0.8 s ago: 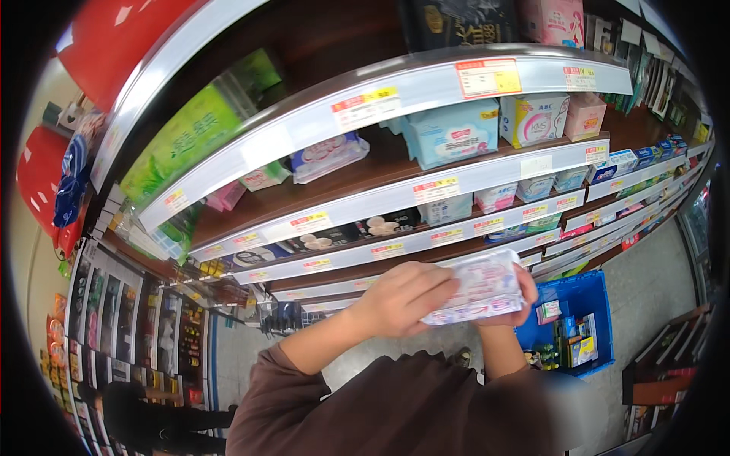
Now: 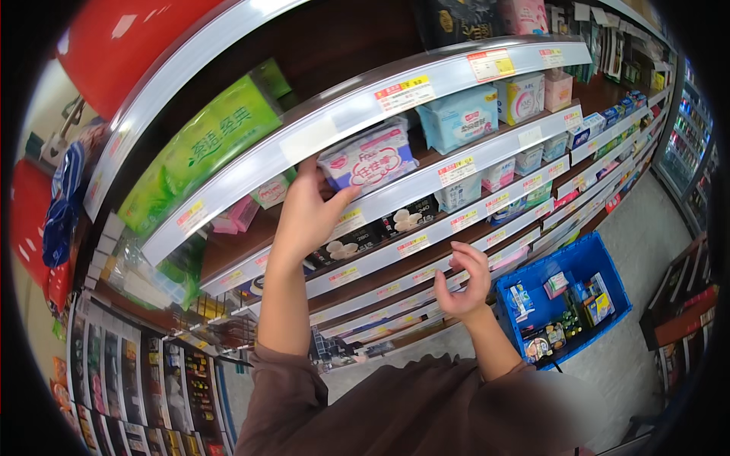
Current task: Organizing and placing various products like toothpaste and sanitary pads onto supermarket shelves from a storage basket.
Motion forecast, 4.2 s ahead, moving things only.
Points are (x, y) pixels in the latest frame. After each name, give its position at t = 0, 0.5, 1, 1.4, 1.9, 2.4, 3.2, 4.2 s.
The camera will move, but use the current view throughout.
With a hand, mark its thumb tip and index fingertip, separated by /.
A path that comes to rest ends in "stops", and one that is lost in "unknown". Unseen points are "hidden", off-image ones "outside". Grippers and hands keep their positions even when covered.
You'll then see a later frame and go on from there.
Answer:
green and white mini pad pack: (555, 285) (555, 285) (555, 285) (549, 287) (574, 279) (555, 235) (266, 209) hidden
left hand: (356, 186)/(331, 151) (275, 217)/(273, 213) (266, 221)/(253, 212) (276, 217)/(261, 206) (224, 246)/(209, 235) (361, 261)/(337, 242) (262, 233)/(244, 215) (198, 263)/(186, 263)
right hand: (445, 270)/(461, 254) (569, 279)/(573, 278) (546, 299)/(558, 288) (543, 297)/(559, 285) (563, 276)/(578, 284) (528, 243)/(572, 235) (396, 303)/(418, 286) (546, 298)/(557, 293)

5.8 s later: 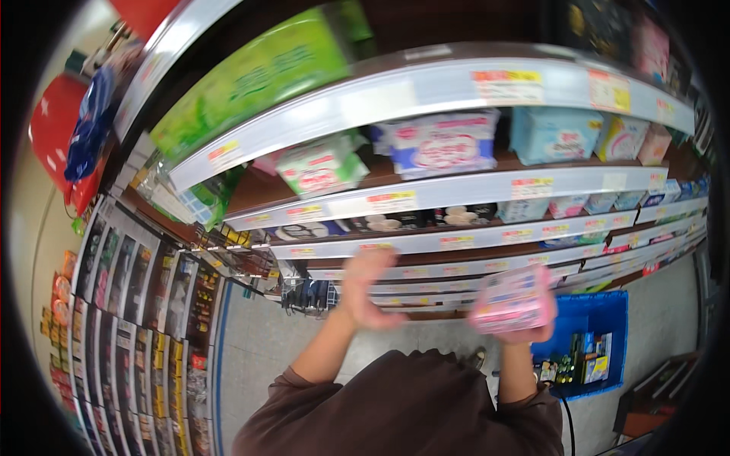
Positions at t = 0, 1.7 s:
pink sanitary pad pack: (511, 301) (268, 171)
left hand: (409, 308)/(388, 260) (252, 205)/(245, 167)
right hand: (547, 314)/(536, 275) (405, 343)/(416, 328)

